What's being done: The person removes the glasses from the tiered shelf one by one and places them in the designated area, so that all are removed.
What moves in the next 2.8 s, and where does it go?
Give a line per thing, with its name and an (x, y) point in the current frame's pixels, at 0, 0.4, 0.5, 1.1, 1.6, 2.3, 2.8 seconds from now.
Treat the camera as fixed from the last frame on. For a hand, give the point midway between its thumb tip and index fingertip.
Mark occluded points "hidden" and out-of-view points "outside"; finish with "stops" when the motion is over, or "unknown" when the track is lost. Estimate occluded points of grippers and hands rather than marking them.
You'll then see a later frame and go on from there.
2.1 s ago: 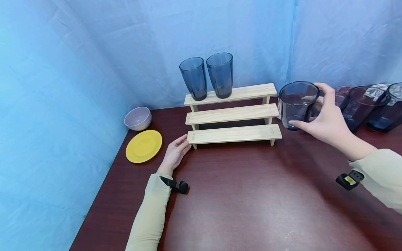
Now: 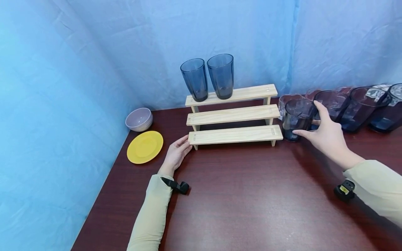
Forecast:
right hand: (308, 116) (307, 112) (307, 112) (306, 113) (317, 109) (304, 91) unknown

